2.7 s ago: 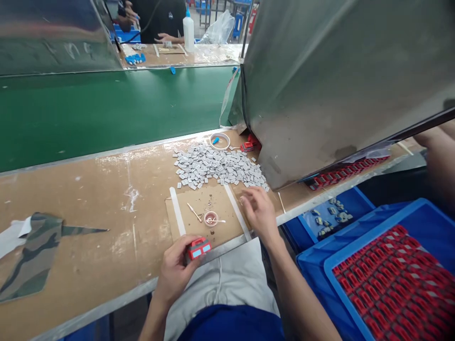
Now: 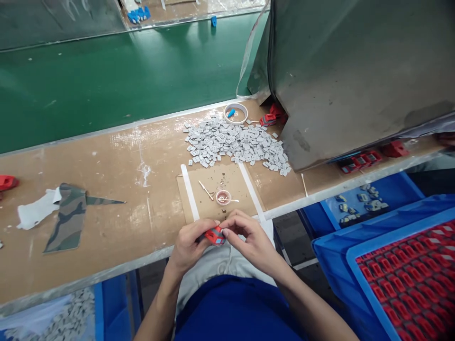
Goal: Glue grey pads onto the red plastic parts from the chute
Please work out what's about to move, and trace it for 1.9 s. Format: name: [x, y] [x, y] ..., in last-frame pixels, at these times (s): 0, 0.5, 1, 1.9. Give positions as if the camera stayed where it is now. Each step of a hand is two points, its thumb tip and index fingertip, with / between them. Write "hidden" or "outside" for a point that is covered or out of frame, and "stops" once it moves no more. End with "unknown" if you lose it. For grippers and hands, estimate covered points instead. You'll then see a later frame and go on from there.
red plastic part: [215, 236] [217, 240] [218, 242] [223, 267]
small grey pad: [220, 234] [222, 240] [218, 239] [226, 269]
left hand: [216, 234]/[219, 225] [219, 240]/[222, 231] [216, 244]/[218, 235] [209, 268]/[217, 277]
right hand: [222, 228]/[219, 234] [221, 234]/[228, 242] [224, 247]/[218, 229] [226, 288]/[215, 266]

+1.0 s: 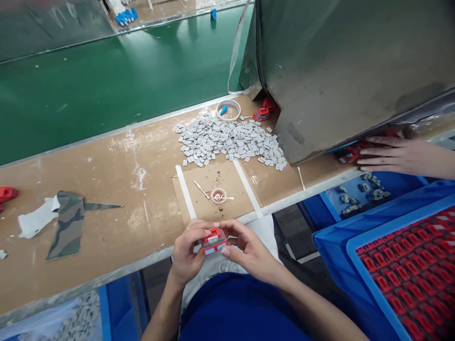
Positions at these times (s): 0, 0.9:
red plastic part: [214, 242] [214, 266]
small grey pad: [213, 239] [217, 269]
left hand: [212, 243]/[213, 234] [203, 268]/[209, 276]
right hand: [219, 246]/[214, 228] [216, 287]/[205, 266]

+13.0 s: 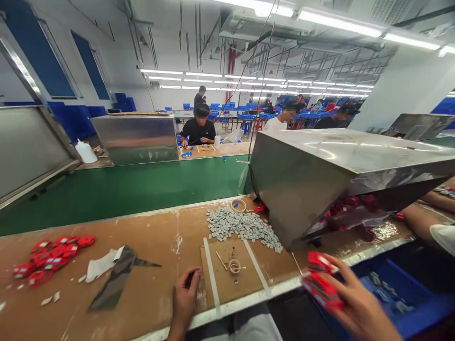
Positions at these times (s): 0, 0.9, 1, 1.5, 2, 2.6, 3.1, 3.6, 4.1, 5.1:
red plastic part: [326, 292] [192, 241] [203, 260] [221, 303] [225, 289] stops
bunch of red plastic parts: [320, 270] [182, 234] [191, 236] stops
glue applicator stick: [240, 268] [240, 268] [240, 268] [240, 268] [241, 263] [240, 261] [245, 265] [232, 273] [235, 271] [243, 266]
left hand: [199, 271]/[199, 272] [185, 279]/[186, 266] [194, 287]/[189, 262] [229, 313]/[225, 296] [228, 292]/[228, 284] [225, 291]/[223, 282] [227, 291]/[226, 283] [227, 291]/[227, 282] [227, 290]/[227, 282] [225, 291]/[225, 278]
right hand: [293, 283]/[284, 271] [190, 251]/[188, 250] [198, 271]/[195, 272] [251, 306]/[248, 304] [242, 264]/[240, 266] [244, 259]/[246, 263] [250, 261]/[253, 266] [237, 272]/[239, 276] [243, 269]/[243, 271] [246, 240]/[242, 241]

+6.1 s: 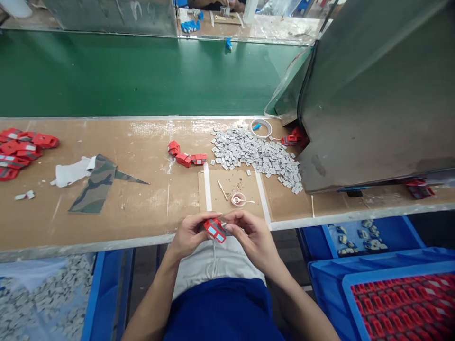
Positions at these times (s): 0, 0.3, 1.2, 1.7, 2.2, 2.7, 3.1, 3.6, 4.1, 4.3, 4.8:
red plastic part: [215, 230] [216, 230] [222, 234] [220, 233] [231, 232] [231, 234] [260, 248] [384, 201] [383, 195] stops
red plastic part: [184, 160] [184, 160] [184, 160] [184, 160] [184, 160] [184, 160] [184, 160] [181, 155] [177, 174] [199, 190] [216, 218]
small grey pad: [224, 225] [222, 225] [226, 234] [223, 232] [235, 232] [231, 234] [262, 250] hidden hidden hidden hidden
left hand: [218, 234]/[222, 216] [220, 234]/[222, 218] [223, 234]/[229, 225] [221, 235]/[229, 224] [223, 240]/[229, 233] [221, 240]/[226, 240] [247, 260]/[256, 253] [188, 157]/[184, 152] [182, 178]/[172, 165] [199, 193]/[201, 184] [225, 226]/[223, 214]
right hand: [225, 225]/[223, 225] [224, 222]/[223, 226] [228, 229]/[227, 234] [225, 232]/[236, 241] [230, 241]/[230, 225] [230, 243]/[226, 231] [253, 260]/[249, 236] [383, 195]/[380, 198] [353, 232]/[346, 221] [314, 237]/[307, 225] [257, 211]/[256, 198]

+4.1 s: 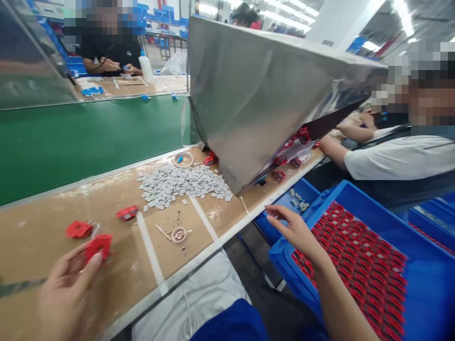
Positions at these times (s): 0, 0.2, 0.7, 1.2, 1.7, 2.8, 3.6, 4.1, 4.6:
red plastic part: [98, 249] [125, 256] [156, 275] [161, 278] [163, 273] [166, 272] [164, 274] [164, 280] [166, 283]
glue applicator stick: [186, 233] [186, 233] [186, 233] [182, 231] [188, 230] [178, 253] [186, 235] stops
small grey pad: hidden hidden hidden hidden hidden hidden [186, 202] [176, 257] [169, 272]
left hand: [105, 250]/[90, 241] [120, 262]/[131, 245] [166, 279]/[165, 264] [170, 281]/[168, 263] [172, 275]/[169, 260] [173, 274]/[171, 262] [172, 275]/[170, 263] [170, 284]/[170, 258] [172, 287]/[171, 268]
right hand: [268, 217]/[265, 210] [248, 237]/[244, 228] [198, 241]/[196, 227] [188, 229]/[184, 231] [193, 223]/[197, 228] [187, 251]/[187, 252] [186, 202]/[185, 206] [177, 253]/[179, 256] [169, 271]/[174, 276]

